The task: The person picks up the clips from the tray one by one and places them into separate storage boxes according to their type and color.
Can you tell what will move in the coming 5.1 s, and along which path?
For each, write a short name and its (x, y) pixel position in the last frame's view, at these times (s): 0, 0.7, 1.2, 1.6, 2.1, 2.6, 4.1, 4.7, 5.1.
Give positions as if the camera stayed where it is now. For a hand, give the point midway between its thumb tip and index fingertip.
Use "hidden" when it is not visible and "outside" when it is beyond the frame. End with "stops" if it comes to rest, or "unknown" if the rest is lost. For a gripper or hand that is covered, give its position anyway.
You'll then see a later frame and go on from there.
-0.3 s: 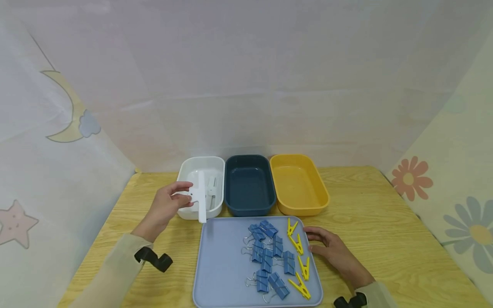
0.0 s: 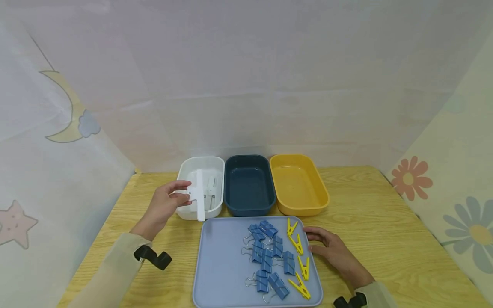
large white bag clip: (199, 194) (196, 191) (195, 189) (194, 188) (193, 186) (192, 186) (193, 189) stops

